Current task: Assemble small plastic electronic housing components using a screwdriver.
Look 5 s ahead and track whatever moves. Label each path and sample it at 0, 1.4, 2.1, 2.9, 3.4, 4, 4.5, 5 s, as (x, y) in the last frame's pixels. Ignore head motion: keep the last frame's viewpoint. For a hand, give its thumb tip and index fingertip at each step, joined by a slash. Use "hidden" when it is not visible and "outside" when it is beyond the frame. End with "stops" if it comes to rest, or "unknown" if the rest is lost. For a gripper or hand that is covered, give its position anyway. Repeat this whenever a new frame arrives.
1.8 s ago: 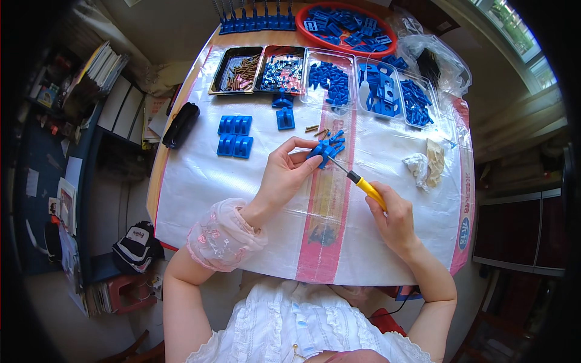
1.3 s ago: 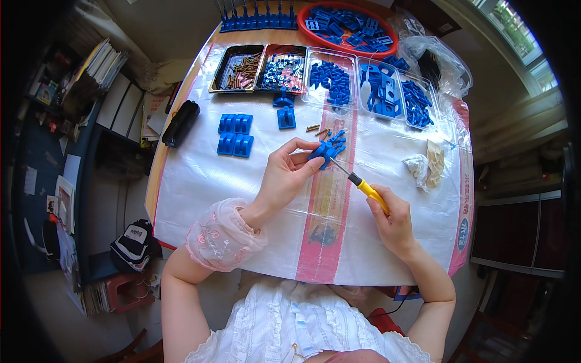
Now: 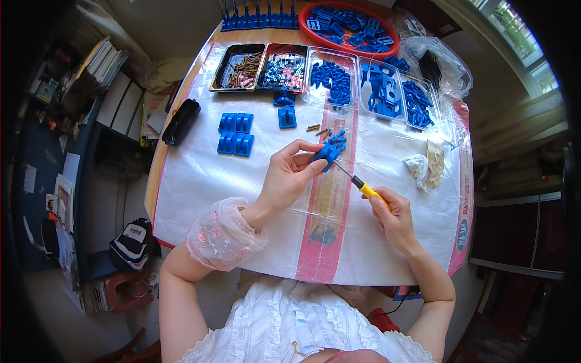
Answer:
yellow-handled screwdriver: (363, 187) (379, 176) (376, 180) (376, 177) (376, 177) (374, 178) (371, 183) (371, 185)
blue plastic hinged base assembly: (325, 155) (333, 154) (335, 166) (337, 178) (336, 178) (337, 178) (326, 162) (326, 165)
left hand: (325, 162)/(325, 150) (326, 156)/(331, 142) (336, 172)/(342, 154) (340, 181)/(346, 169) (338, 176)/(347, 168) (335, 180)/(344, 175) (330, 165)/(341, 151) (329, 167)/(340, 158)
right hand: (371, 198)/(364, 198) (382, 186)/(381, 180) (380, 188)/(381, 187) (380, 187)/(381, 187) (378, 188)/(380, 185) stops

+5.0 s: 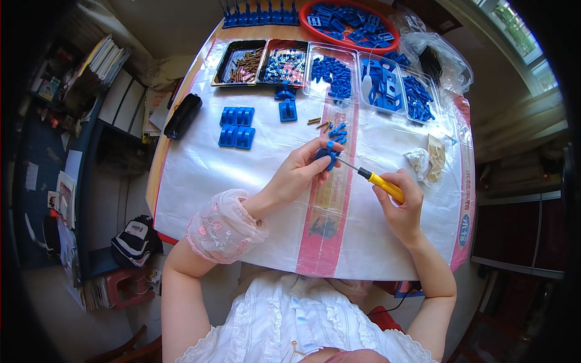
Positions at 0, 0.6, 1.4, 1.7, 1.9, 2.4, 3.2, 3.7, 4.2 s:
yellow-handled screwdriver: (372, 178) (369, 186) (376, 174) (403, 164) (397, 182) (394, 198) (388, 204) (401, 194) (398, 182)
blue plastic hinged base assembly: (327, 158) (324, 164) (320, 150) (340, 166) (344, 177) (355, 197) (355, 195) (355, 191) (355, 187)
left hand: (330, 159)/(341, 151) (330, 167)/(342, 160) (324, 153)/(334, 141) (339, 176)/(349, 155) (346, 190)/(352, 166) (353, 215)/(359, 187) (351, 209)/(363, 186) (352, 212)/(360, 172) (353, 209)/(361, 169)
right hand: (377, 185)/(384, 179) (372, 195)/(379, 189) (380, 183)/(385, 180) (401, 171)/(396, 170) (371, 193)/(381, 177) (367, 195)/(373, 188) (365, 200)/(372, 195) (371, 196)/(378, 190) (372, 190)/(375, 188)

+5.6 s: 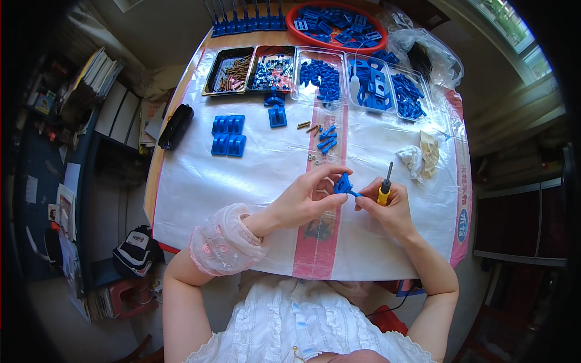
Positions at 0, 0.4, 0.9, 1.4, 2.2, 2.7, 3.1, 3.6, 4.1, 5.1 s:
yellow-handled screwdriver: (385, 189) (385, 188) (384, 186) (383, 187) (379, 190) (375, 191) (375, 199) (372, 203) (377, 201) (381, 200)
blue plastic hinged base assembly: (344, 186) (344, 187) (345, 186) (344, 186) (333, 187) (335, 190) (337, 195) stops
left hand: (344, 202)/(351, 173) (339, 204)/(352, 172) (342, 205)/(352, 173) (344, 203)/(352, 173) (343, 196)/(343, 176) (341, 190)/(346, 186) (342, 200)/(343, 192) (344, 205)/(345, 193) (341, 205)/(346, 193) (345, 197)/(350, 187)

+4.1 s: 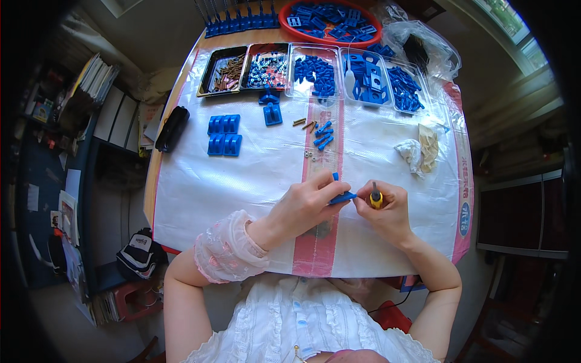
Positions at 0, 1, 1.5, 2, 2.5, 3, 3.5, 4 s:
yellow-handled screwdriver: (376, 197) (380, 195) (380, 188) (383, 179) (380, 180) (380, 183) (383, 189) (377, 198)
left hand: (340, 202)/(344, 189) (344, 193)/(348, 183) (343, 197)/(347, 182) (343, 199)/(348, 182) (339, 188)/(348, 176) (338, 182)/(349, 175) (340, 186)/(353, 184) (340, 186)/(356, 186)
right hand: (356, 201)/(358, 199) (361, 193)/(359, 188) (359, 191)/(359, 190) (363, 183)/(360, 186) (361, 185)/(356, 179) (357, 191)/(357, 188) (359, 194)/(358, 188) (352, 201)/(350, 188)

